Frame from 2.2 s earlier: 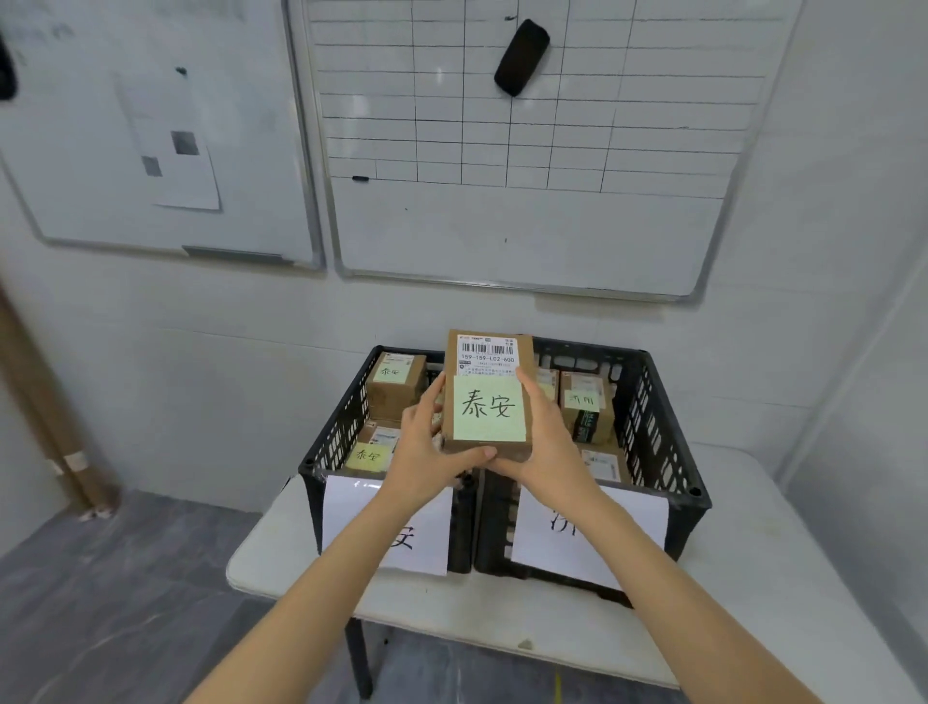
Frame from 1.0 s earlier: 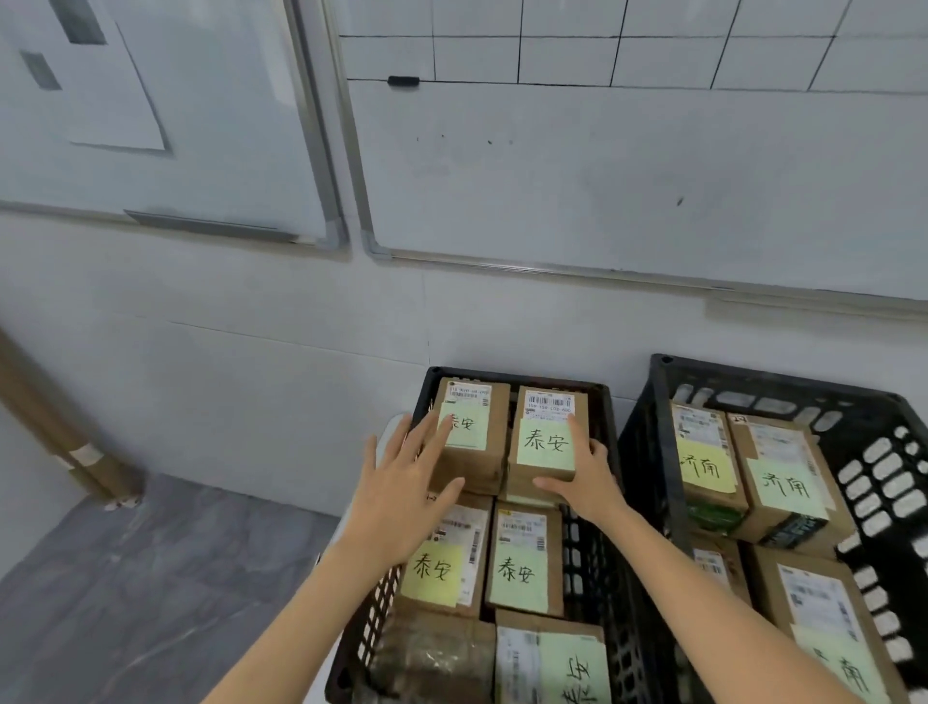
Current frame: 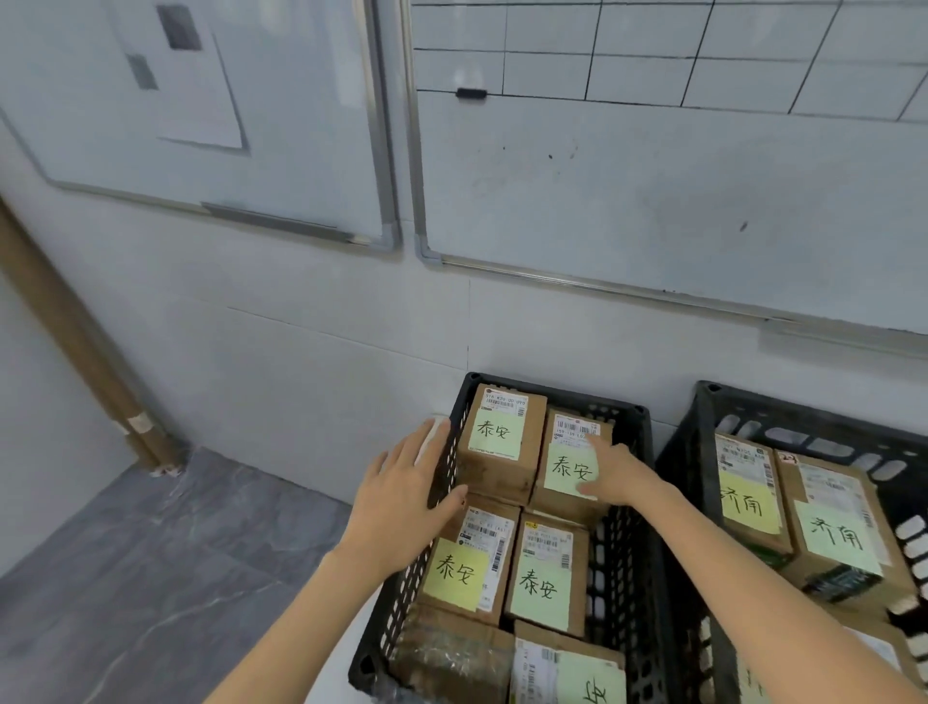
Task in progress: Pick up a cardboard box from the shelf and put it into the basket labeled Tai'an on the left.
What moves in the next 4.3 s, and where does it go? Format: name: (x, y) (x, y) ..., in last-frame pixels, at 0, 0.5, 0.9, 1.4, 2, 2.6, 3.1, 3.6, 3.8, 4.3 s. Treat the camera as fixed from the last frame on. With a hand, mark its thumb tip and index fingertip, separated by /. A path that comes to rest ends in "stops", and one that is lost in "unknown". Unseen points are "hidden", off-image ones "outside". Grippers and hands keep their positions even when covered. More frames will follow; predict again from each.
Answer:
left hand: (464, 477)/(443, 411) outside/(208, 678) unknown
right hand: (575, 485)/(589, 425) (408, 615)/(413, 484) unknown

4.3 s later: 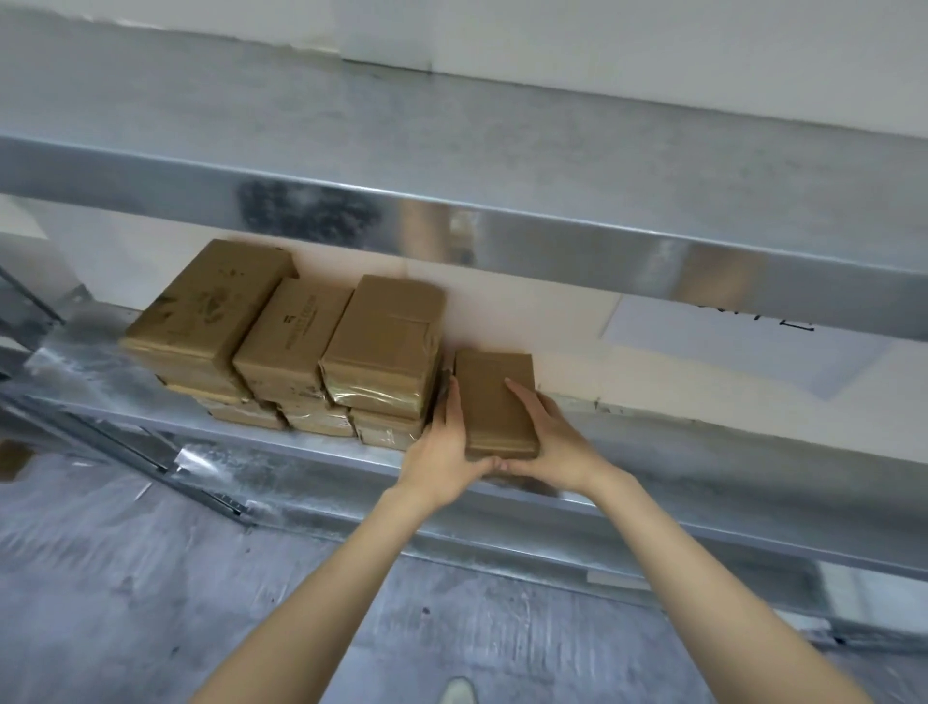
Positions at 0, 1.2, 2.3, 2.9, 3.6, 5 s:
cardboard box with yellow note: (496, 404) outside hidden hidden hidden outside
left hand: (509, 464)/(449, 371) outside unknown
right hand: (491, 464)/(509, 376) outside unknown

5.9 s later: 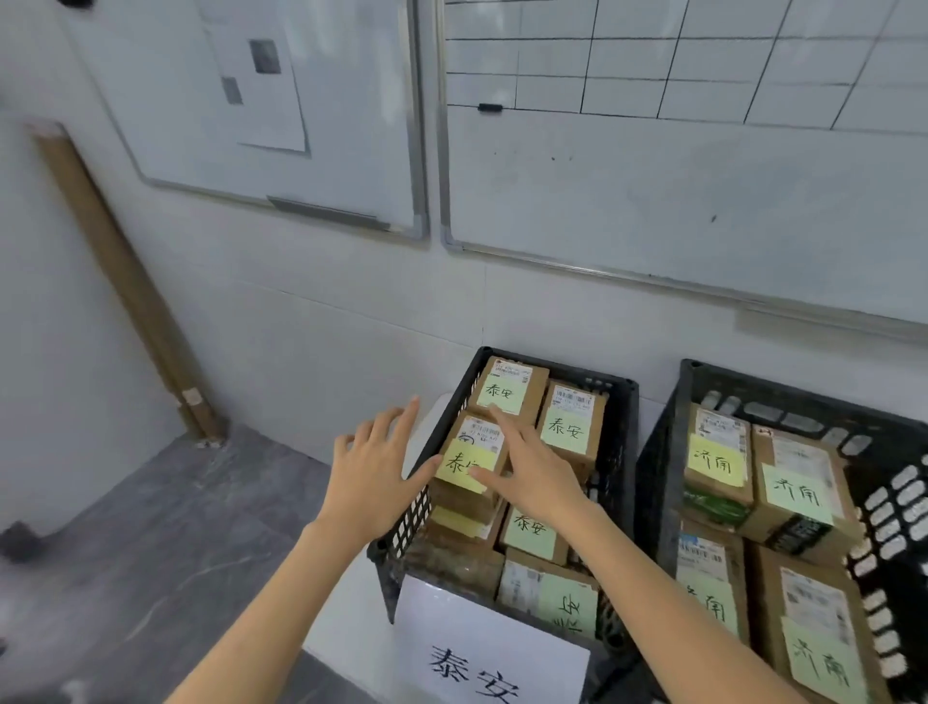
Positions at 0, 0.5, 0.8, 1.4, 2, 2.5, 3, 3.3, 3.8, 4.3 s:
left hand: (440, 451)/(413, 398) outside/(82, 671) unknown
right hand: (466, 468)/(490, 399) outside/(239, 555) unknown

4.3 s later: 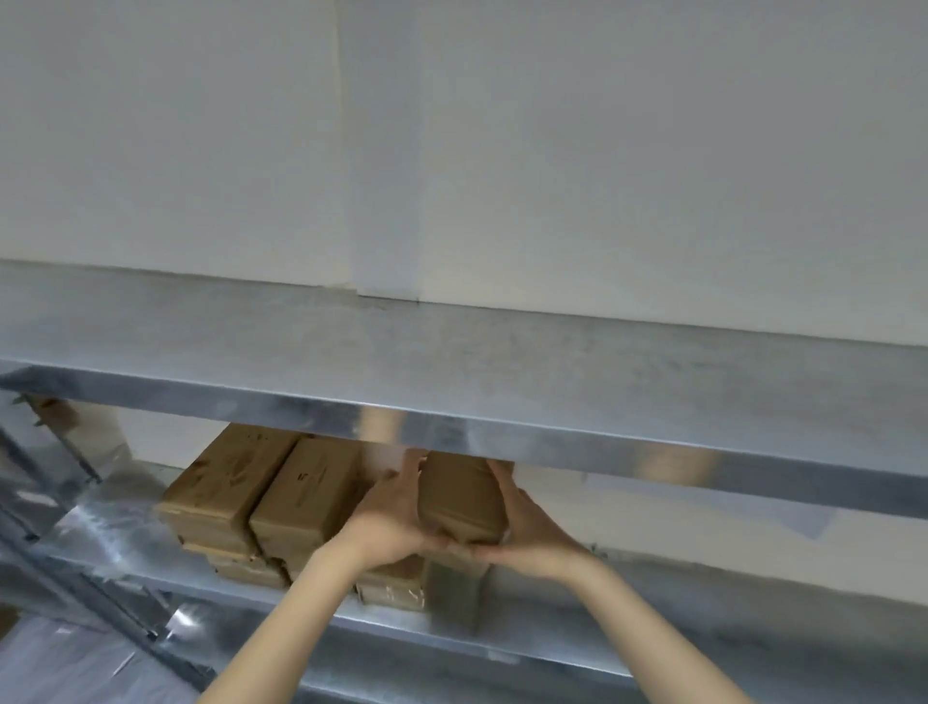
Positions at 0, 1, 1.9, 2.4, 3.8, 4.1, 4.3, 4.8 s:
taped cardboard box with green note: (461, 498) outside hidden hidden hidden hidden hidden hidden
left hand: (468, 547)/(446, 463) outside unknown
right hand: (454, 552)/(484, 449) outside unknown

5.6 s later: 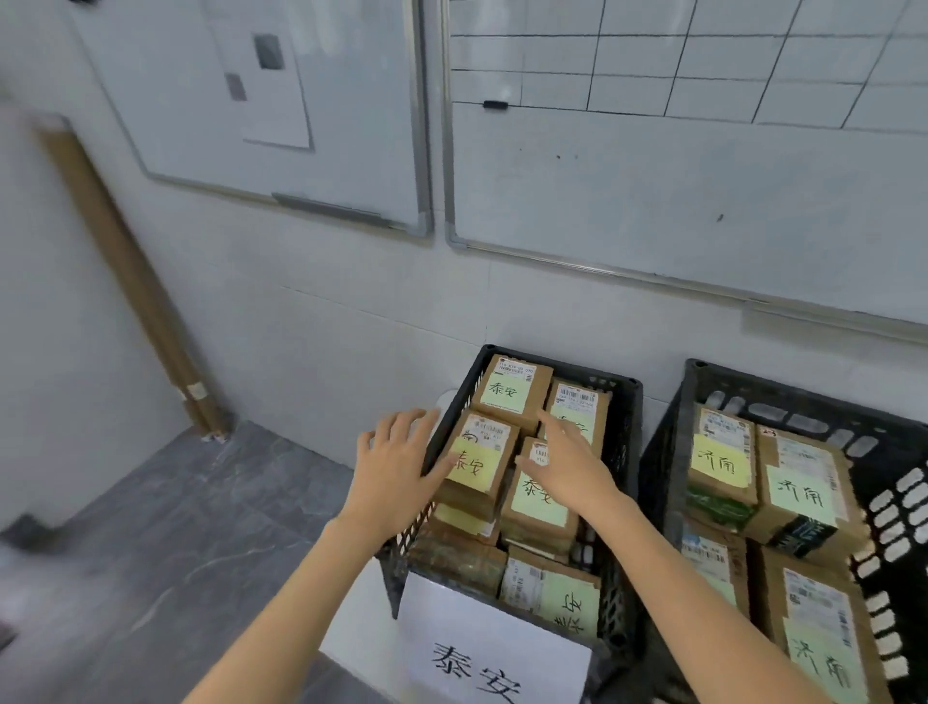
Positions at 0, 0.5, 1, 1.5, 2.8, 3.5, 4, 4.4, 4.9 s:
left hand: (454, 448)/(436, 408) (251, 582)/(202, 529) unknown
right hand: (515, 454)/(534, 402) (346, 519)/(352, 447) unknown

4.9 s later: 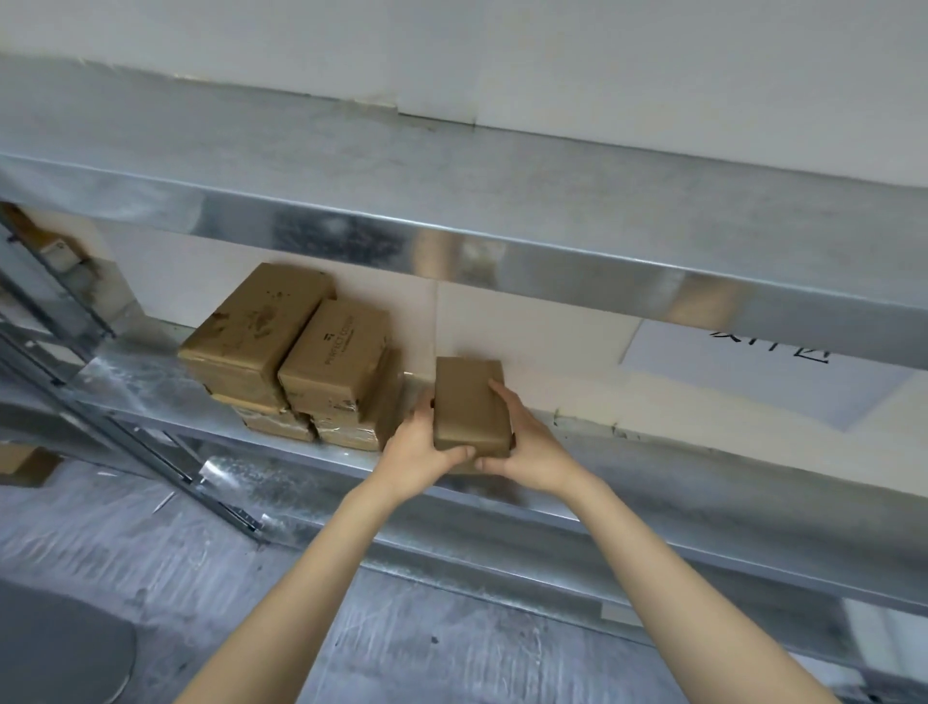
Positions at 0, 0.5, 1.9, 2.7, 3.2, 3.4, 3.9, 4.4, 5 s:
cardboard box with yellow note and blue label: (471, 406) (771, 493) hidden hidden hidden hidden hidden outside outside
left hand: (477, 451)/(449, 394) (811, 489)/(740, 428) unknown
right hand: (466, 462)/(491, 377) (804, 555)/(915, 456) unknown

